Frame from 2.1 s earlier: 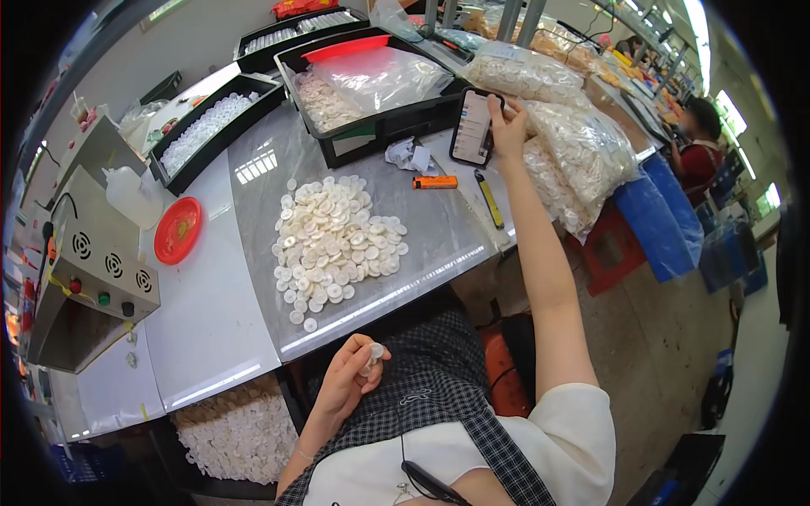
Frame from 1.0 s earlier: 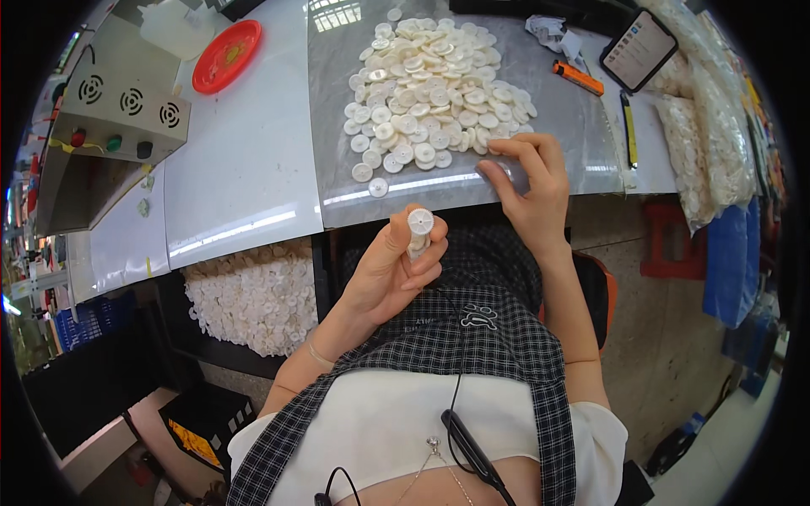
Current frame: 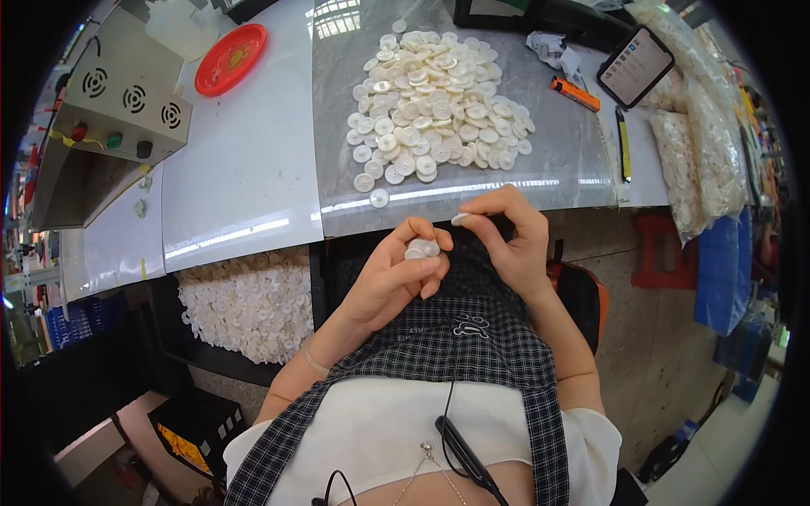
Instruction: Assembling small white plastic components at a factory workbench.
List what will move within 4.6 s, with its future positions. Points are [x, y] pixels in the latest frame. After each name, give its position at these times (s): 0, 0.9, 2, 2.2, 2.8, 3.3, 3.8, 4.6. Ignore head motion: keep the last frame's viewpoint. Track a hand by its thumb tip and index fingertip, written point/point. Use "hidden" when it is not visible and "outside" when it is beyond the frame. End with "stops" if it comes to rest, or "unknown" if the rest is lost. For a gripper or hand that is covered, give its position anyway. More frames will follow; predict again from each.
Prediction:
handful of white plastic discs: [421, 249] [403, 267] [384, 255] [383, 254] [389, 238] [372, 240] [357, 248] [380, 259]
white plastic disc: [459, 219] [419, 242] hidden hidden hidden hidden hidden hidden
white plastic disc: [427, 173] [420, 181] [424, 236] [419, 234] [392, 229] hidden hidden hidden
white plastic disc: hidden hidden [433, 173] [433, 173] [424, 201] [399, 226] [359, 226] hidden
white plastic disc: [378, 197] [378, 197] [378, 197] [378, 197] [378, 197] [378, 197] [389, 209] [391, 226]
left hand: [422, 236]/[441, 236] [399, 223]/[440, 240] [434, 254]/[423, 221] [431, 252]/[417, 221] [409, 236]/[406, 214] [407, 243]/[400, 216] [370, 233]/[363, 216] [363, 211]/[412, 235]
right hand: [467, 222]/[468, 213] [425, 175]/[435, 165] [435, 225]/[433, 215] [438, 206]/[447, 186] [436, 204]/[442, 189] [427, 205]/[419, 183] [416, 234]/[402, 221] [406, 197]/[401, 185]

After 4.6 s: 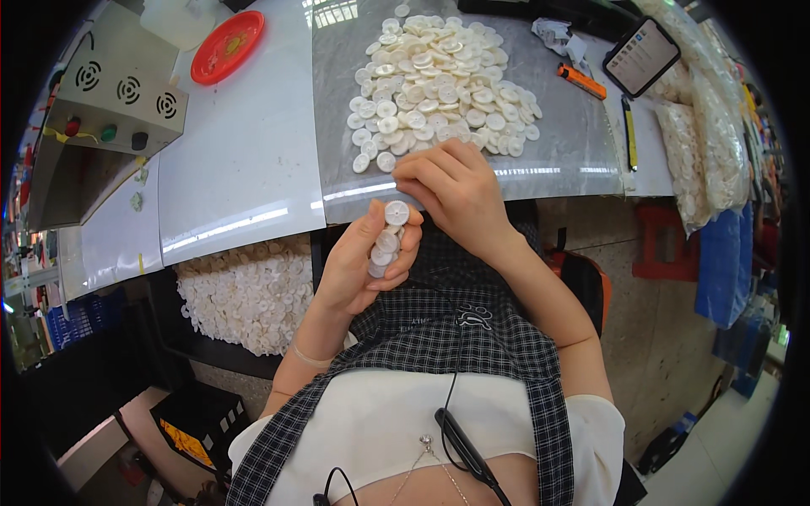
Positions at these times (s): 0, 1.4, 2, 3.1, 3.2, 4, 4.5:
handful of white plastic discs: [385, 247] [394, 238] [392, 251] [405, 251] [403, 252] [385, 243] [382, 232]
white plastic disc: [386, 162] [431, 199] [401, 220] hidden hidden hidden hidden
white plastic disc: [361, 163] [361, 163] [363, 163] [423, 225] [421, 224] hidden hidden
white plastic disc: hidden hidden hidden hidden hidden [431, 165] [416, 222]
left hand: [367, 197]/[418, 221] [371, 195]/[422, 202] [374, 214]/[420, 217] [402, 223]/[437, 213] [402, 224]/[437, 215] [386, 208]/[408, 212] [423, 239]/[420, 204]
right hand: [410, 183]/[406, 171] [435, 215]/[439, 173] [398, 183]/[380, 165] [433, 231]/[433, 181] [434, 221]/[436, 176] [439, 176]/[445, 162] [430, 227]/[432, 197]

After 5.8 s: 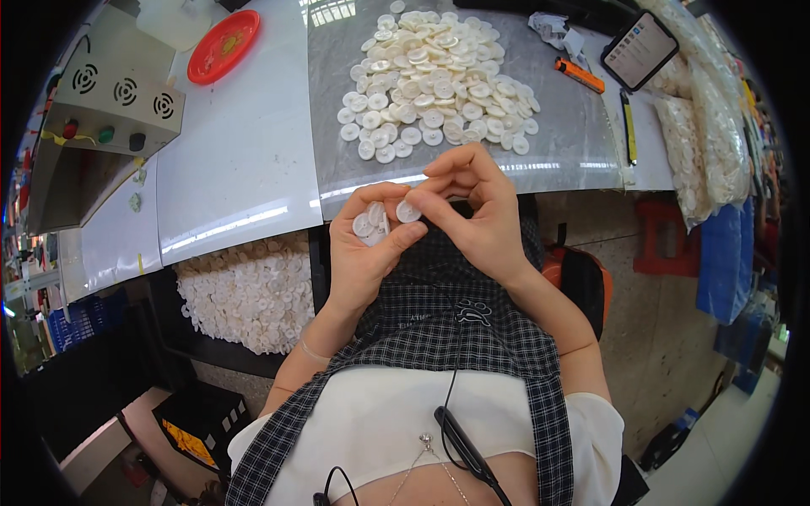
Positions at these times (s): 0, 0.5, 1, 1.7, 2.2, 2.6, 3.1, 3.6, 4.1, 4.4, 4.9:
handful of white plastic discs: [371, 224] [362, 225] [373, 229] [376, 223] [387, 224] [389, 224] [390, 221] [393, 219] [387, 224] [365, 232] hidden
white plastic disc: [409, 211] [398, 210] [373, 197] hidden hidden hidden hidden hidden hidden hidden hidden
white plastic disc: [402, 148] [415, 177] [433, 194] [408, 212] [402, 202] hidden hidden hidden hidden hidden hidden
white plastic disc: hidden [419, 149] [419, 149] [431, 178] [441, 199] [417, 212] [411, 206] [412, 202] hidden hidden hidden
left hand: [421, 227]/[406, 192] [412, 230]/[396, 194] [366, 196]/[380, 178] [420, 231]/[408, 196] [413, 216]/[407, 184] [426, 231]/[417, 198] [417, 223]/[415, 192] [416, 219]/[419, 193] [410, 217]/[416, 197] [385, 226]/[387, 207] [242, 288]/[225, 272]
right hand: [423, 194]/[430, 173] [427, 193]/[421, 171] [444, 200]/[441, 194] [434, 194]/[431, 174] [445, 200]/[442, 178] [434, 206]/[436, 159] [439, 199]/[433, 174] [452, 199]/[449, 187] [470, 84]/[461, 64] outside [452, 124]/[451, 103]

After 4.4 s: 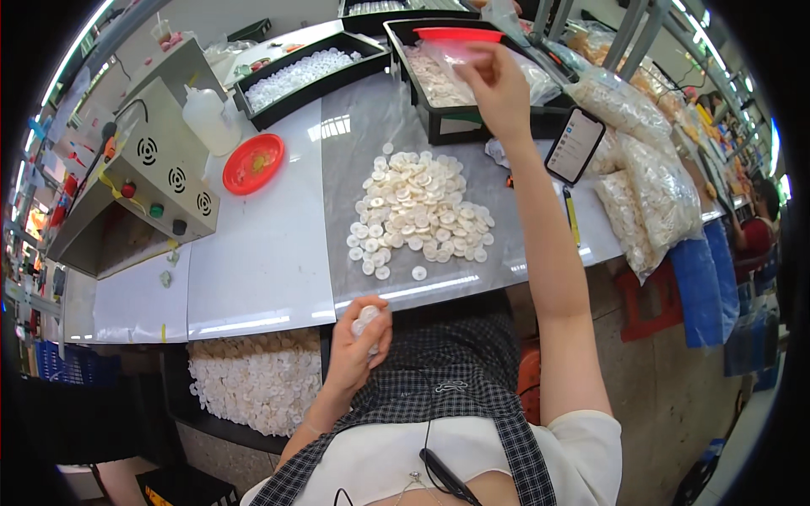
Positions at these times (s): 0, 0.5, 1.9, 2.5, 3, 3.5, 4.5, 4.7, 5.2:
white plastic disc: [419, 272] [419, 272] [419, 272] [419, 272] [419, 272] [419, 272] [419, 272] [419, 272] [424, 291]
white plastic disc: hidden hidden [319, 284] [288, 302] [292, 298] [291, 302] [290, 290] [294, 282] [394, 316]
left hand: [380, 319]/[382, 306] [261, 368]/[249, 352] [334, 300]/[302, 267] [306, 311]/[274, 298] [307, 306]/[280, 294] [306, 307]/[280, 298] [299, 296]/[279, 282] [308, 286]/[278, 266] [410, 338]/[388, 301]
right hand: [457, 73]/[463, 58] [423, 243]/[422, 228] [531, 227]/[538, 225] [533, 232]/[539, 231] [535, 238]/[540, 236] [535, 238]/[540, 236] [539, 240]/[545, 236] [531, 238]/[536, 234] [433, 307]/[426, 291]

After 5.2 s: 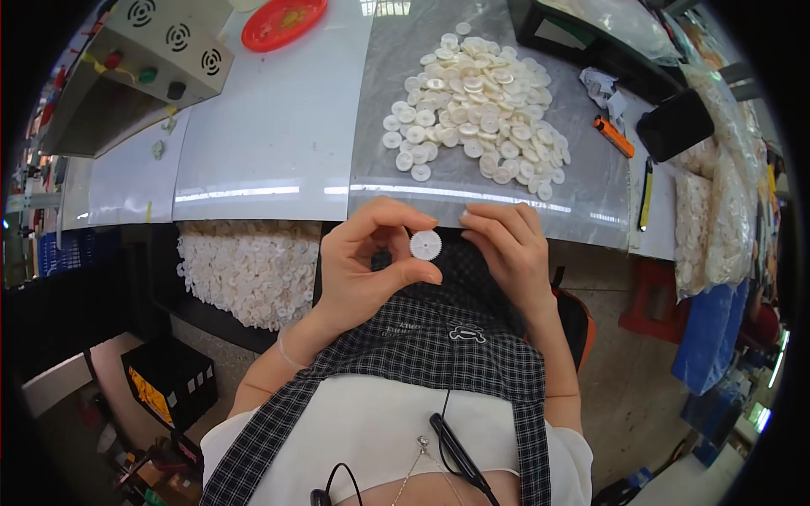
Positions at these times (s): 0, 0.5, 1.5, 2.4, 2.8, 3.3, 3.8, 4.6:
handful of white plastic discs: hidden hidden [408, 263] [445, 258] [435, 258] [428, 265] [448, 277] [448, 240]
white plastic disc: [466, 216] [489, 225] [456, 243] [452, 249] hidden hidden hidden hidden
white plastic disc: hidden hidden [536, 186] [496, 252] [472, 256] [465, 266] hidden hidden
white plastic disc: hidden hidden hidden [510, 197] [510, 197] [516, 199] [481, 252] hidden
white plastic disc: hidden hidden hidden hidden hidden hidden [511, 186] [497, 223]
left hand: [438, 281]/[423, 224] [444, 281]/[431, 233] [458, 264]/[460, 229] [477, 285]/[484, 241] [480, 284]/[482, 246] [478, 299]/[474, 251] [464, 238]/[488, 258] [463, 241]/[472, 234]
right hand: [470, 237]/[469, 217] [494, 222]/[497, 212] [543, 190]/[551, 177] [498, 258]/[523, 241] [510, 214]/[527, 197] [509, 208]/[521, 193] [475, 272]/[519, 223] [501, 228]/[515, 214]

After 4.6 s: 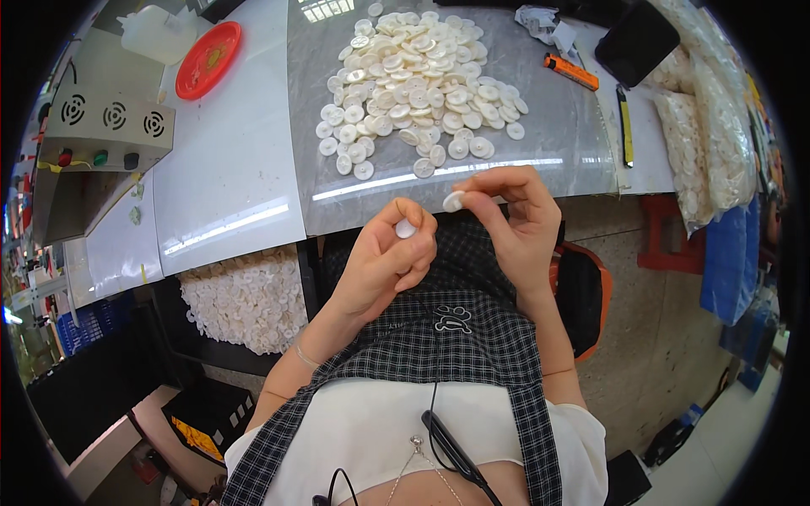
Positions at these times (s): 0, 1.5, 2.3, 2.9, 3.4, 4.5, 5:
handful of white plastic discs: [405, 231] [408, 272] [381, 239] [334, 210] [397, 264] [397, 88] [404, 155]
white plastic disc: [424, 167] [438, 232] [417, 229] [340, 199] hidden hidden hidden
white plastic disc: hidden hidden [394, 194] [397, 191] [418, 229] hidden hidden
left hand: [417, 230]/[432, 218] [425, 235]/[446, 226] [430, 250]/[412, 216] [345, 208]/[342, 181] [393, 216]/[438, 221] [416, 34]/[425, 77] [455, 165]/[461, 137]
right hand: [463, 203]/[473, 185] [439, 243]/[453, 210] [434, 193]/[433, 170] [401, 207]/[398, 181] [420, 212]/[427, 189] [478, 166]/[484, 155] [481, 177]/[508, 143]

